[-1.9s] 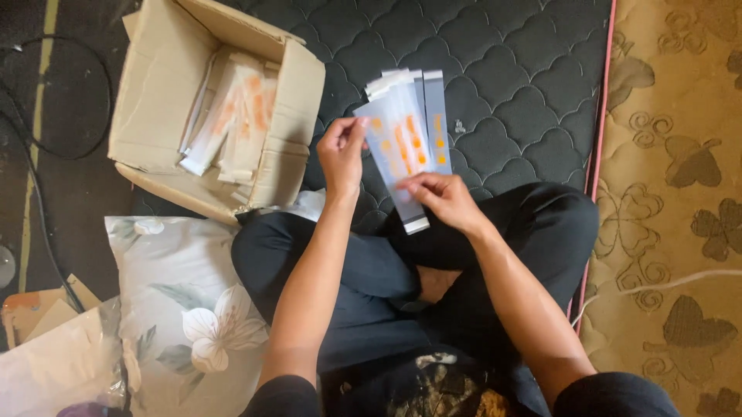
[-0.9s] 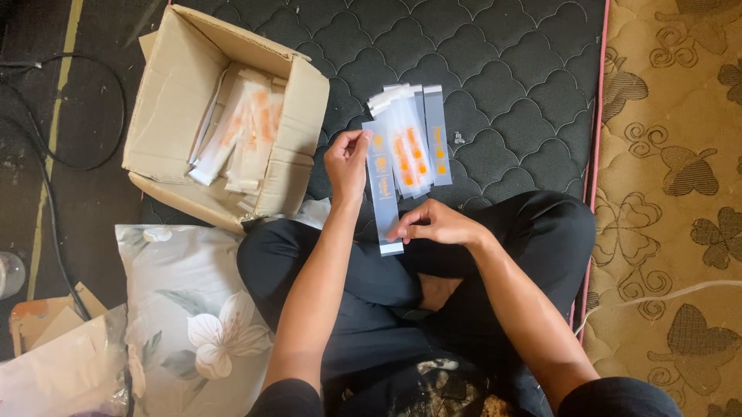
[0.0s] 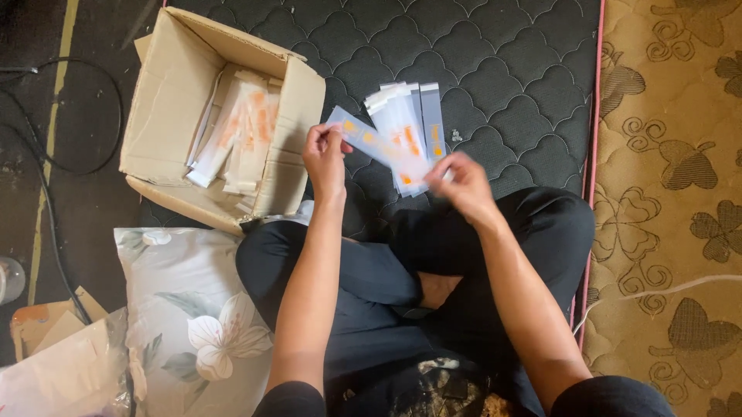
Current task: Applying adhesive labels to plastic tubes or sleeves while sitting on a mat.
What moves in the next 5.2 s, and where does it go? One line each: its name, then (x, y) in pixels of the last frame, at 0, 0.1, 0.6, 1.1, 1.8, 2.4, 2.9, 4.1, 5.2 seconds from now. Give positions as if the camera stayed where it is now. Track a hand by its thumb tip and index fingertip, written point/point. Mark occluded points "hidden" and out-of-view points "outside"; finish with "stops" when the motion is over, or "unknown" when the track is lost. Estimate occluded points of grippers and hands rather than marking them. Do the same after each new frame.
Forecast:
translucent plastic sleeve with orange print: (380, 146) (411, 139) (460, 150) (442, 146) (432, 142) (430, 144) (428, 145) (432, 161) (385, 171)
left hand: (338, 130)/(337, 125) (356, 135)/(353, 129) (421, 171)/(423, 173) (376, 158)/(382, 165) (364, 145)/(368, 141) (360, 147)/(364, 142) (358, 147)/(364, 141) (421, 169)/(421, 158) (372, 135)/(369, 134)
right hand: (427, 179)/(432, 174) (458, 149)/(473, 137) (432, 166)/(436, 170) (471, 143)/(472, 144) (476, 141)/(478, 142) (464, 144)/(470, 142) (463, 147)/(467, 145) (438, 162)/(445, 153) (396, 228)/(395, 220)

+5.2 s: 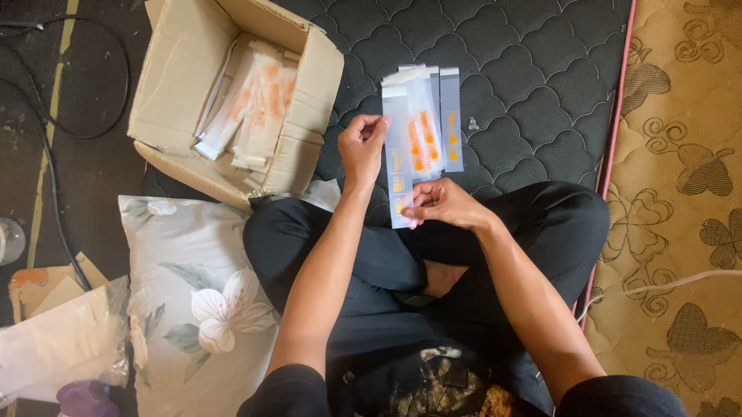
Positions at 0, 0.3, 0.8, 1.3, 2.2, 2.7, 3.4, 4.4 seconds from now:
translucent plastic sleeve with orange print: (399, 158) (398, 158) (399, 159) (399, 158) (477, 157) (431, 131) stops
left hand: (387, 120)/(385, 118) (388, 121)/(386, 119) (390, 122)/(387, 120) (389, 122)/(386, 120) (441, 161)/(437, 156) (393, 140)/(385, 134) (380, 131)/(379, 128) (377, 129)/(379, 130)
right hand: (406, 217)/(405, 208) (404, 219)/(405, 211) (404, 220)/(405, 214) (405, 219)/(406, 214) (446, 153)/(445, 155) (488, 133)/(487, 132) stops

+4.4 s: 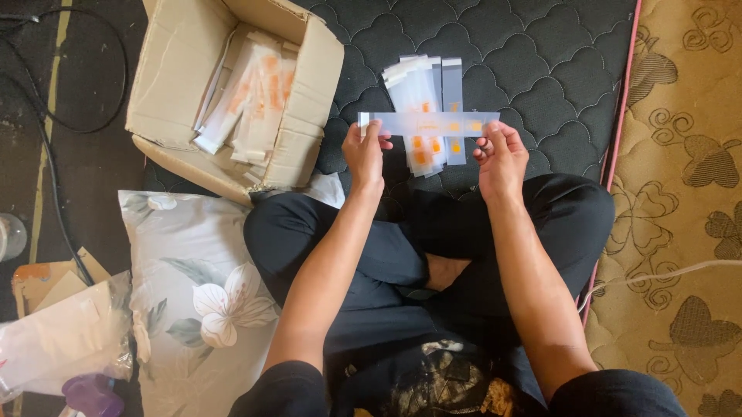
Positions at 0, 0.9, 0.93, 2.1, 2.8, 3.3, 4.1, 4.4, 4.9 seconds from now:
translucent plastic sleeve with orange print: (428, 124) (432, 157) (430, 155) (403, 163) (397, 161) (433, 169) (427, 153) (403, 148) (396, 149)
left hand: (378, 123)/(380, 124) (433, 149)/(430, 144) (429, 146)/(427, 140) (385, 113)/(382, 108) (375, 112)/(373, 107) (417, 163)/(412, 163) (422, 140)/(422, 139) (391, 118)/(393, 118) (387, 117)/(387, 115)
right hand: (493, 126)/(493, 126) (443, 148)/(447, 137) (440, 151)/(444, 139) (409, 215)/(412, 209) (411, 213)/(410, 206) (440, 170)/(444, 164) (442, 149)/(429, 146) (421, 175)/(411, 177) (410, 206)/(404, 213)

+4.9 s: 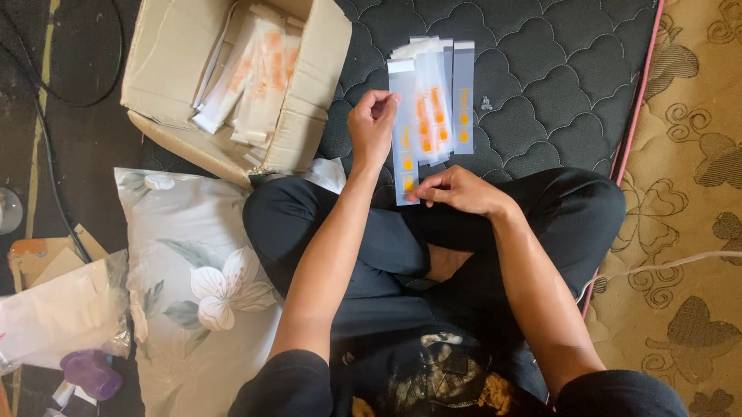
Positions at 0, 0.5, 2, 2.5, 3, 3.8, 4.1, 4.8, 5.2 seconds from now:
translucent plastic sleeve with orange print: (405, 133) (404, 134) (428, 111) hidden hidden hidden hidden hidden hidden
translucent plastic sleeve with orange print: hidden hidden hidden hidden (284, 83) (336, 76) (413, 109) (440, 102) (438, 102)
left hand: (396, 99)/(396, 97) (396, 100)/(396, 98) (407, 69)/(405, 60) (257, 89)/(252, 90) (274, 100)/(281, 96) (318, 69)/(326, 76) (372, 101)/(373, 102) (381, 102)/(383, 95) (384, 101)/(384, 95)
right hand: (416, 194)/(410, 200) (417, 196)/(411, 202) (424, 161)/(429, 137) (240, 59)/(232, 57) (297, 76)/(297, 81) (337, 77)/(347, 71) (426, 112)/(426, 102) (510, 103)/(506, 96) (506, 104)/(503, 98)

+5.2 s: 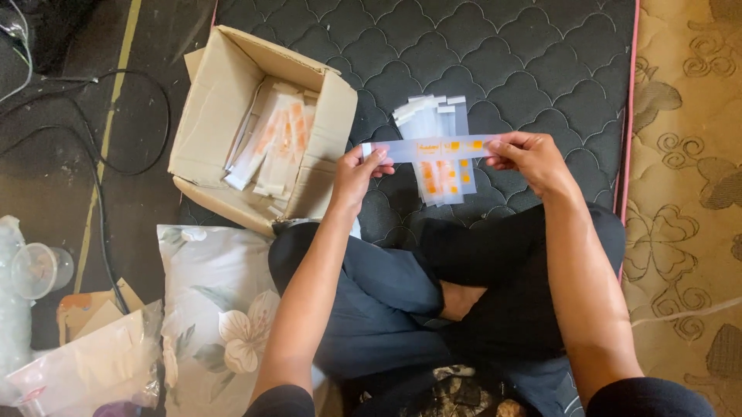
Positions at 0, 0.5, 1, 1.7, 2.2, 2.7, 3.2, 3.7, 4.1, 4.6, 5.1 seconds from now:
translucent plastic sleeve with orange print: (431, 148) (434, 154) (437, 155) (462, 162) (445, 171) (428, 195) (411, 189) (407, 187) (407, 187) (409, 170) (493, 187)
left hand: (383, 152)/(384, 146) (387, 158)/(388, 154) (391, 165)/(392, 160) (417, 192)/(418, 189) (445, 160)/(446, 154) (417, 143)/(415, 138) (399, 140)/(396, 134) (395, 137)/(394, 133) (395, 137)/(393, 133) (375, 133)/(374, 127) (437, 189)/(435, 186)
right hand: (492, 146)/(490, 141) (488, 152)/(491, 147) (489, 147)/(493, 144) (494, 129)/(496, 127) (448, 163)/(452, 153) (431, 207)/(435, 199) (415, 218)/(419, 213) (413, 232)/(417, 226) (412, 232)/(416, 227) (438, 209)/(436, 202) (444, 189)/(447, 187)

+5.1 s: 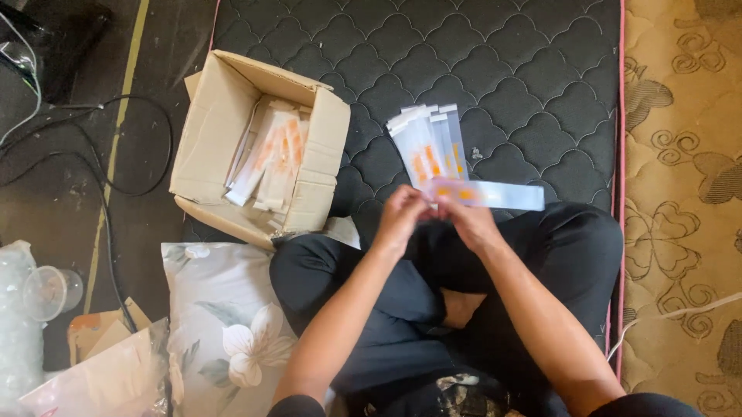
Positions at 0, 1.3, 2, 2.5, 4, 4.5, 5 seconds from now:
translucent plastic sleeve with orange print: (485, 195) (447, 170) (446, 171) (459, 168) (405, 173) stops
left hand: (430, 198)/(428, 196) (385, 178)/(384, 172) (381, 178)/(381, 170) (400, 188)/(399, 185) (390, 145)/(390, 145) stops
right hand: (437, 198)/(440, 196) (479, 169)/(480, 172) (478, 169)/(478, 171) (486, 165)/(487, 165) (417, 226)/(420, 218) stops

